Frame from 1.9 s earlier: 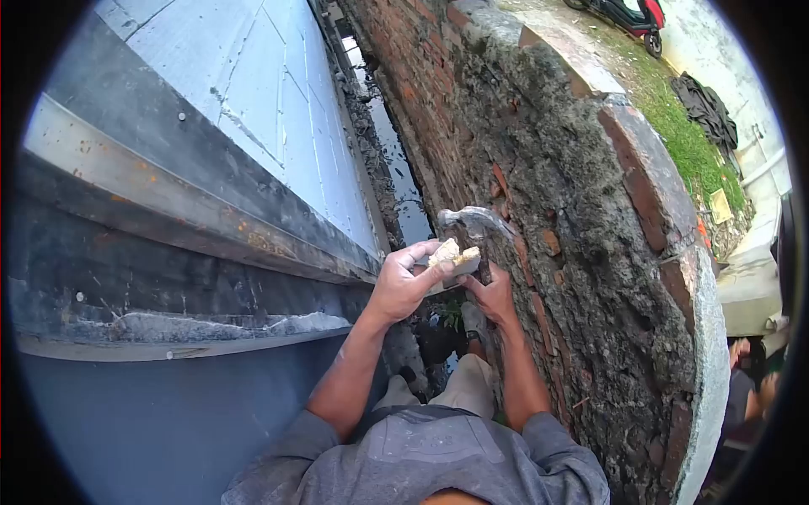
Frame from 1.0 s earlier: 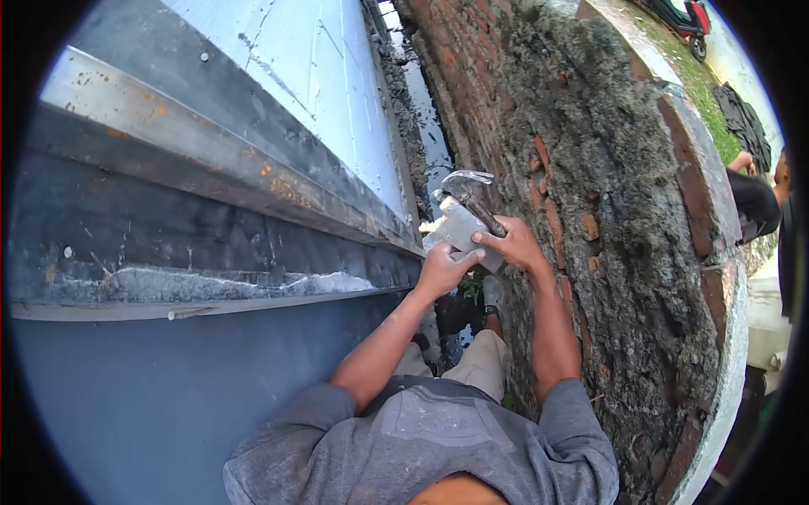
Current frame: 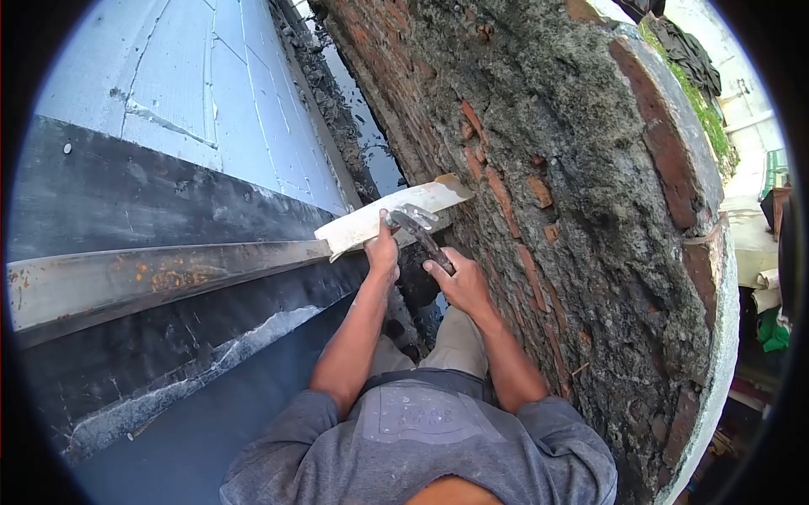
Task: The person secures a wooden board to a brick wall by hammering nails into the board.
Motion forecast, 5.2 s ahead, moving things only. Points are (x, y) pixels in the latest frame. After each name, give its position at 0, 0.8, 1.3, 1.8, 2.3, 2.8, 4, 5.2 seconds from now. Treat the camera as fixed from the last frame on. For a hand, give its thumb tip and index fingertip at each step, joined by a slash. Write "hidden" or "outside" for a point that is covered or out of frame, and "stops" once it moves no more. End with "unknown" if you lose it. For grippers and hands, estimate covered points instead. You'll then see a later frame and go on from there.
claw hammer: (422, 236) (450, 248) (457, 250) (449, 245) (451, 240) (449, 239) (447, 240) (428, 245)
white wooden board: (393, 213) (396, 218) (402, 222) (395, 219) (396, 222) (397, 226) stops
left hand: (389, 214)/(387, 215) (384, 217)/(391, 222) (392, 225)/(393, 226) (389, 220)/(384, 218) (388, 226)/(387, 225) (389, 228)/(396, 238) (395, 230)/(400, 244) (396, 232)/(399, 231)
right hand: (429, 263)/(437, 254) (446, 275)/(452, 282) (454, 277)/(460, 280) (444, 271)/(452, 278) (443, 267)/(450, 276) (443, 266)/(451, 274) (447, 264)/(455, 270) (434, 270)/(436, 276)

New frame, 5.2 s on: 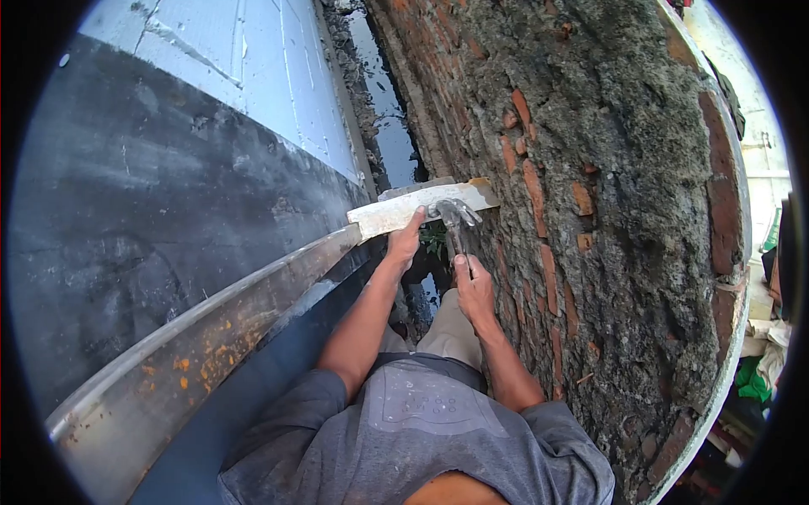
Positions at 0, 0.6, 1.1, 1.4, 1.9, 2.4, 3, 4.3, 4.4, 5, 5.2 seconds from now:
claw hammer: (455, 230) (459, 237) (463, 235) (463, 234) (438, 227) (398, 231) (344, 225) (328, 190) (325, 187) (327, 198) (328, 196)
left hand: (419, 209)/(419, 208) (423, 216)/(418, 211) (425, 213)/(419, 209) (425, 214)/(419, 213) (421, 221)/(423, 224) (418, 214)/(418, 220) (427, 218)/(418, 232) (419, 204)/(419, 212) (420, 204)/(420, 213) stops
right hand: (459, 257)/(457, 263) (463, 263)/(460, 269) (466, 261)/(462, 272) (466, 260)/(463, 274) (445, 254)/(445, 256) (409, 251)/(415, 256) (330, 278)/(345, 232) (312, 242)/(332, 200) (311, 243)/(333, 199) (317, 253)/(337, 207) (318, 253)/(338, 209)

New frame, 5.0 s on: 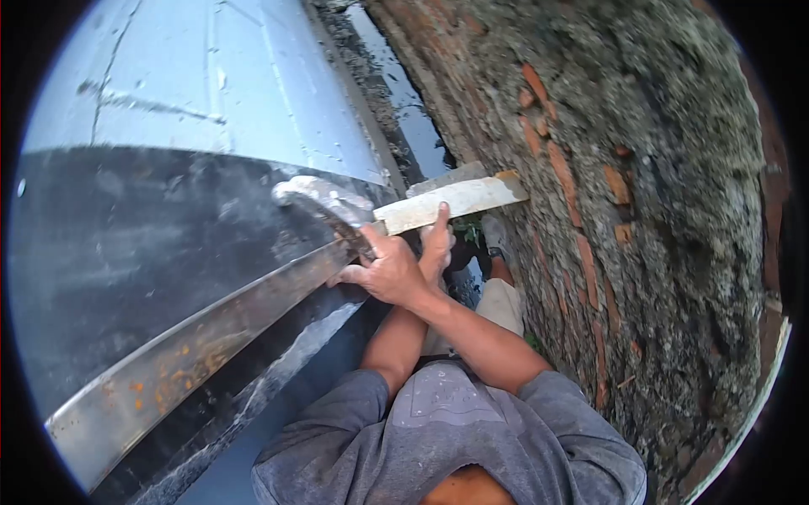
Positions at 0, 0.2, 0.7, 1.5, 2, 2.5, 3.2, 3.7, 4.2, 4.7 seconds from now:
claw hammer: (335, 220) (334, 218) (335, 219) (426, 219) (440, 223) (350, 237) (351, 233) (350, 226) (347, 223) (346, 222)
left hand: (444, 204)/(447, 214) (443, 203)/(448, 216) (444, 204)/(451, 214) (451, 210)/(457, 217) (441, 210)/(456, 220) (447, 213)/(456, 222) (451, 214)/(459, 223) (449, 212)/(455, 226) (442, 200)/(446, 196) (444, 202)/(452, 202)
right hand: (332, 279)/(347, 226) (331, 281)/(348, 228) (332, 281)/(350, 228) (436, 245)/(444, 213) (453, 244)/(464, 251) (350, 295)/(367, 246) (352, 295)/(368, 239) (354, 291)/(370, 235) (350, 285)/(365, 228) (350, 286)/(362, 229)

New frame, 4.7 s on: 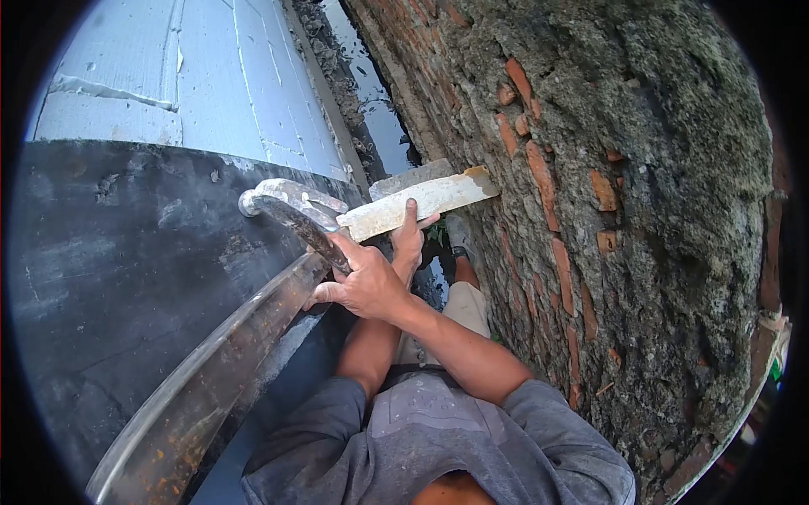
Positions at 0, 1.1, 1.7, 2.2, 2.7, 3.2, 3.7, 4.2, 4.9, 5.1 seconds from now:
claw hammer: (305, 223) (380, 247) (302, 230) (306, 211) (374, 226) (378, 236) (376, 236) (381, 247) (377, 236) (375, 238)
left hand: (411, 202)/(419, 201) (406, 203)/(424, 201) (408, 202)/(416, 221) (407, 204)/(415, 219) (413, 199)/(419, 214) stops
right hand: (310, 296)/(323, 232) (395, 276)/(403, 269) (292, 308)/(315, 246) (291, 291)/(314, 231) (391, 252)/(400, 246) (394, 261)/(402, 256) (391, 263)/(400, 256) (387, 269)/(392, 256) (392, 264)/(400, 252) (390, 264)/(399, 253)

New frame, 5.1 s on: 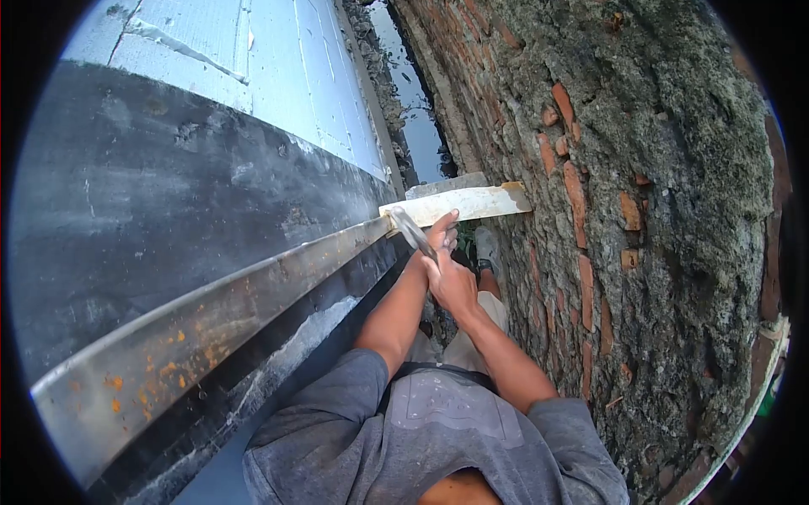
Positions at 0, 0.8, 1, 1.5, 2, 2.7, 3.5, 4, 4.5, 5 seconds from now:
claw hammer: (416, 235) (417, 238) (422, 237) (416, 238) (411, 235) (415, 227) (418, 236) (457, 255) (697, 495) hidden
left hand: (456, 212)/(458, 217) (456, 210)/(459, 216) (456, 211)/(458, 217) (456, 209)/(460, 215) (456, 210)/(459, 216) (451, 210)/(446, 205) (452, 212)/(449, 213) (418, 215)/(426, 225) (419, 213)/(426, 229) (442, 274)/(426, 280)
right hand: (428, 261)/(436, 252) (428, 262)/(435, 258) (430, 262)/(440, 262) (424, 264)/(433, 258) (423, 259)/(435, 254) (423, 253)/(438, 246) (426, 262)/(437, 253) (465, 289)/(468, 298) unknown

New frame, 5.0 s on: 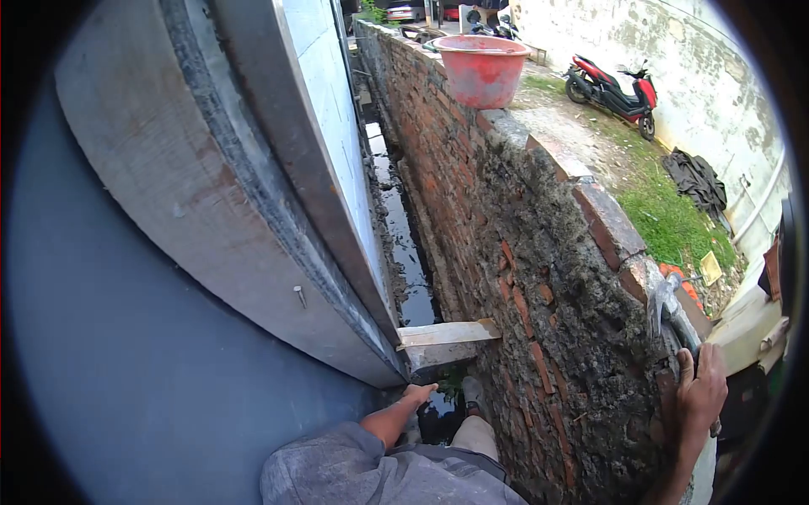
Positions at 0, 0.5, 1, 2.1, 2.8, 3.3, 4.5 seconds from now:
left hand: (435, 385)/(421, 394) (496, 366)/(489, 367) (555, 30)/outside (200, 109)/(177, 112) (283, 90)/(166, 44) unknown
right hand: (685, 355)/(700, 353) (687, 352)/(705, 354) (686, 351)/(706, 354) (705, 363)/(717, 369) (339, 268)/(370, 237) (335, 259)/(366, 239) (330, 262)/(361, 245)

